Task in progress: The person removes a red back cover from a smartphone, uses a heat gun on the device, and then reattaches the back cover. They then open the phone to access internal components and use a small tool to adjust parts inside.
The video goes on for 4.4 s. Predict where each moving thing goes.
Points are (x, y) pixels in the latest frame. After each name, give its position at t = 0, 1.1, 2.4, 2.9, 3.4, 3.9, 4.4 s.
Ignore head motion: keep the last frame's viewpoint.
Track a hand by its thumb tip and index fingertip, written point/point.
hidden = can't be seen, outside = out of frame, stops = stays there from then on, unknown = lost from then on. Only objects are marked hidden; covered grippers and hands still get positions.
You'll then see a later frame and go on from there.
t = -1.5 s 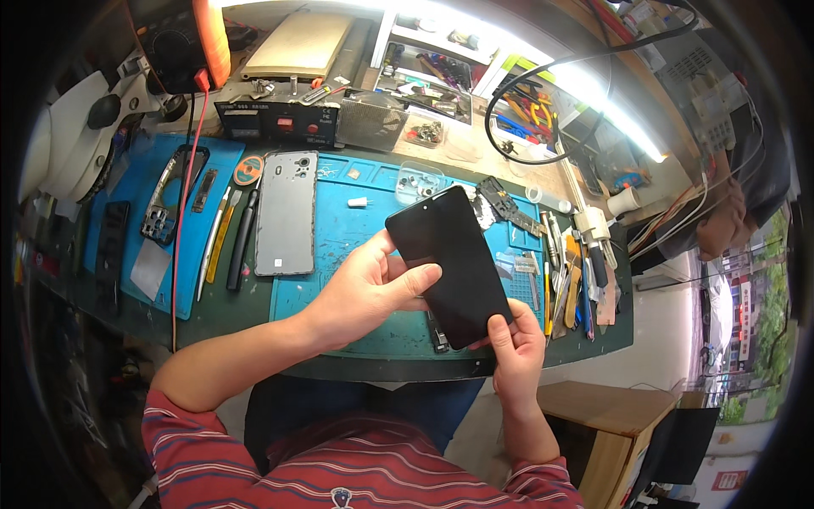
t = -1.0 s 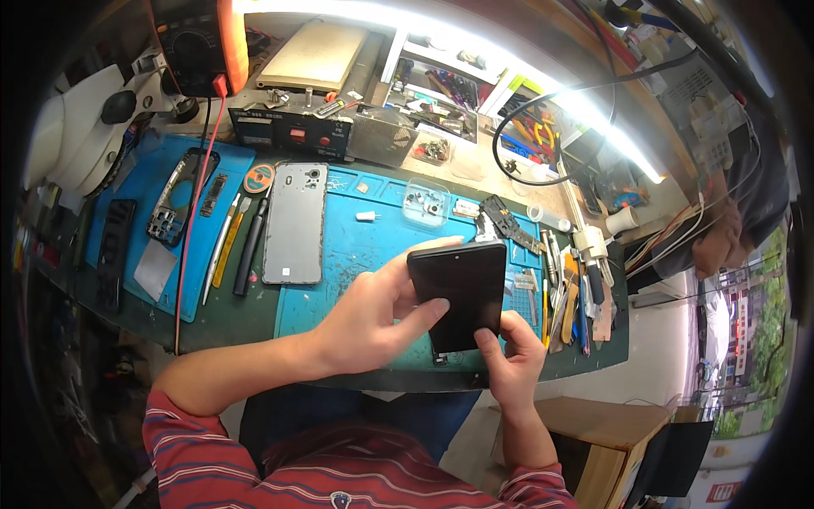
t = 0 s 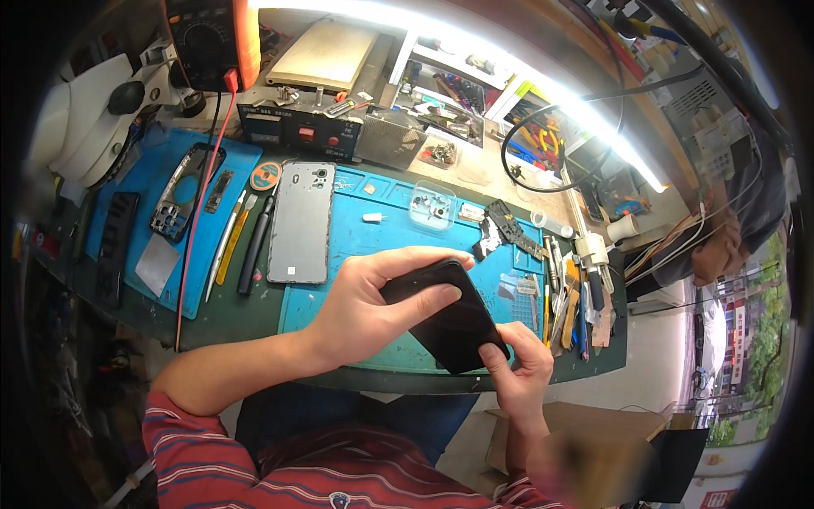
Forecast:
black smartphone with open back: (448, 316) (453, 318) (385, 187) (416, 318) (449, 311) (450, 345) (445, 310)
black and silver speaker module: (442, 357) (442, 357) (442, 357) (442, 357) (442, 357) (382, 304) (409, 294)
left hand: (445, 297)/(460, 259) (442, 298)/(447, 263) (380, 212)/(375, 198) (391, 316)/(425, 303) (373, 338)/(398, 277) (390, 313)/(423, 253) (489, 278)/(543, 275)
right hand: (479, 345)/(482, 329) (472, 332)/(478, 319) (497, 294)/(489, 260) (429, 288)/(412, 272) (456, 289)/(448, 274) (469, 336)/(454, 309) (449, 327)/(439, 315)

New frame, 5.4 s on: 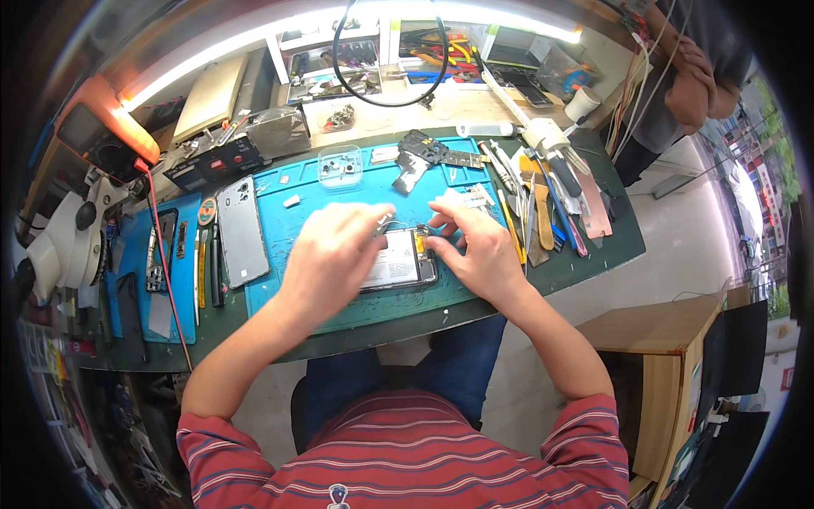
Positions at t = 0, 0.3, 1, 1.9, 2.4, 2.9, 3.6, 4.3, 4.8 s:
metal tweezers with yellow mark: hidden hidden (529, 212) (502, 210) (467, 244) (466, 251) (468, 238) (476, 233) (488, 236)
left hand: (375, 248)/(385, 213) (402, 295)/(404, 250) (395, 313)/(397, 246) (430, 314)/(405, 249) (433, 310)/(407, 250) (379, 252)/(385, 215) (390, 257)/(395, 239) (417, 313)/(415, 246) (412, 310)/(408, 240)
right hand: (434, 240)/(431, 209) (437, 232)/(430, 206) (519, 232)/(525, 223) (465, 221)/(459, 207) (440, 252)/(425, 220) (443, 259)/(425, 230) (446, 247)/(432, 218) (451, 244)/(441, 214) (456, 244)/(454, 234)

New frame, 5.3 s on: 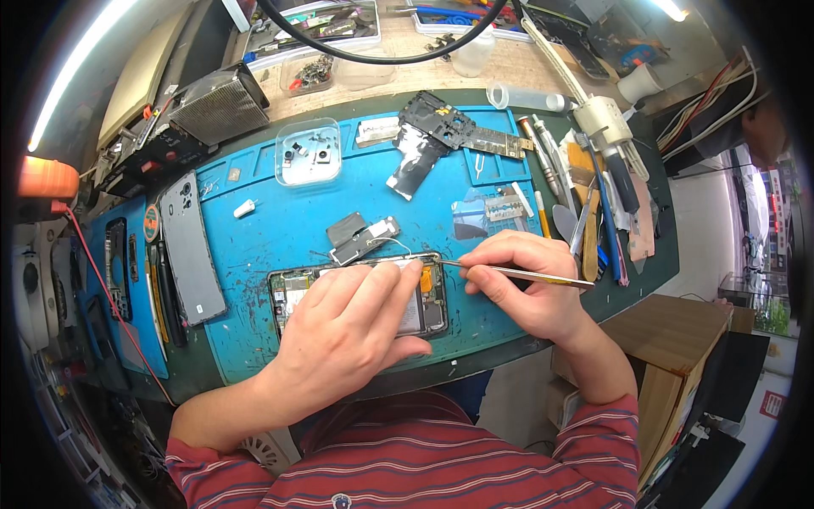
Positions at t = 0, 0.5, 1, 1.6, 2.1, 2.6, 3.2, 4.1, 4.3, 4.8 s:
metal tweezers with yellow mark: (518, 272) (516, 271) (511, 234) (514, 234) (513, 237) (515, 240) stops
right hand: (471, 276)/(466, 262) (470, 273)/(463, 261) (465, 245)/(458, 248) (470, 242)/(463, 246) (468, 245)/(459, 248) (468, 248)/(459, 251) stops

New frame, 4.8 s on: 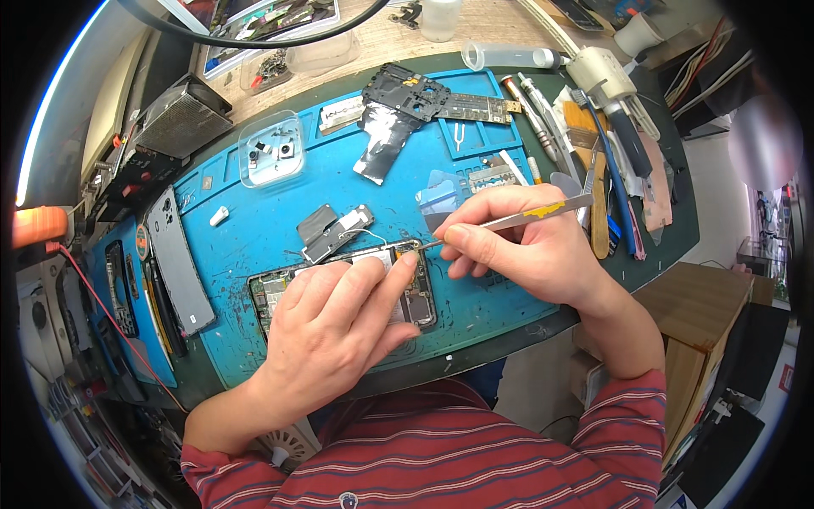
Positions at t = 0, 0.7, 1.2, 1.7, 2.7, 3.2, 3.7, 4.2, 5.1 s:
metal tweezers with yellow mark: (509, 221) (510, 224) (510, 228) (515, 230) (476, 266) (478, 269) (481, 261) stops
left hand: (407, 331)/(409, 262) (408, 333)/(411, 262) (405, 329)/(412, 261) (400, 325)/(409, 260) (383, 316)/(387, 269) (383, 316)/(387, 268) (389, 320)/(397, 264) (392, 307)/(406, 256) (390, 305)/(406, 257)
right hand: (451, 239)/(445, 240) (455, 238)/(449, 243) (455, 240)/(445, 240) (462, 245)/(452, 242) (468, 273)/(424, 237) (469, 271)/(424, 239) (471, 261)/(426, 238) (475, 259)/(430, 239) (475, 265)/(436, 246)

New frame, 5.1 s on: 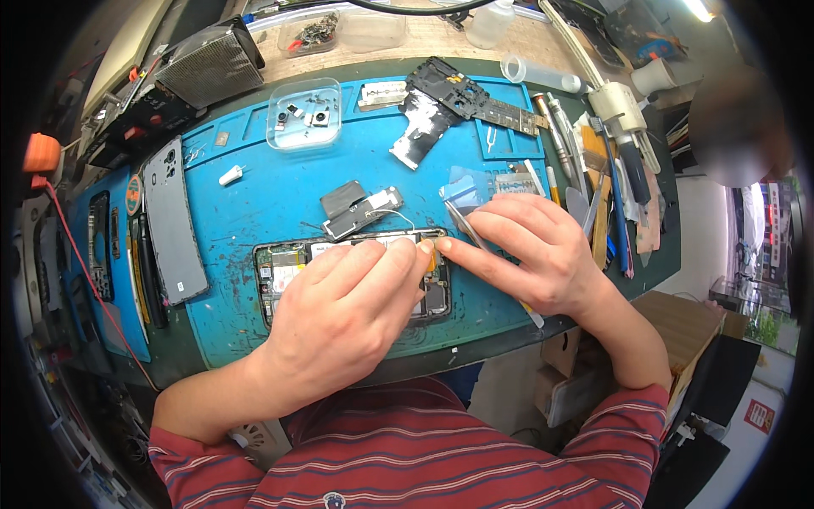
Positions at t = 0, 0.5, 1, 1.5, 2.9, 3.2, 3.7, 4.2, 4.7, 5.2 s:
black and silver speaker module: (359, 209) (359, 209) (380, 204) (380, 185) (465, 215) (460, 225) (433, 252) (430, 248) (422, 252) (410, 267)
metal tweezers with yellow mark: (492, 262) (494, 265) (510, 266) (534, 310) stops
left hand: (399, 293)/(427, 245) (405, 284)/(428, 242) (369, 249)/(368, 197) (351, 215)/(354, 134) (415, 210)/(442, 178) (414, 209)/(443, 184) (420, 217)/(447, 193) (406, 222)/(430, 182) (414, 300)/(434, 199) (406, 310)/(424, 201)
right hand: (487, 262)/(456, 239) (486, 256)/(451, 237) (507, 209)/(488, 187) (417, 181)/(410, 162) (486, 202)/(483, 175) (480, 218)/(476, 189) (452, 261)/(443, 217) (446, 258)/(440, 205) (441, 243)/(433, 210) (428, 252)/(424, 219)

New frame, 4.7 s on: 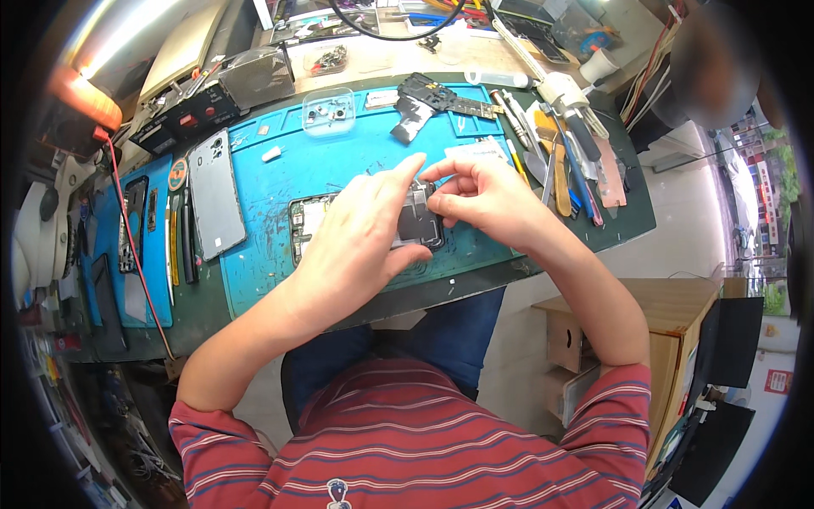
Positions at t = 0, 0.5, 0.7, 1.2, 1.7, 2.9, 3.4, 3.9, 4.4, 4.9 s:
left hand: (415, 251)/(422, 157) (409, 260)/(416, 163) (407, 261)/(413, 170) (401, 258)/(410, 181) (401, 255)/(409, 181) (409, 254)/(414, 176) (404, 258)/(421, 165) (407, 248)/(401, 170) (417, 215)/(393, 223) (420, 208)/(395, 216)
right hand: (432, 202)/(424, 183) (423, 210)/(418, 188) (424, 214)/(422, 189) (428, 213)/(423, 188) (424, 207)/(424, 189) (427, 222)/(422, 185) stops

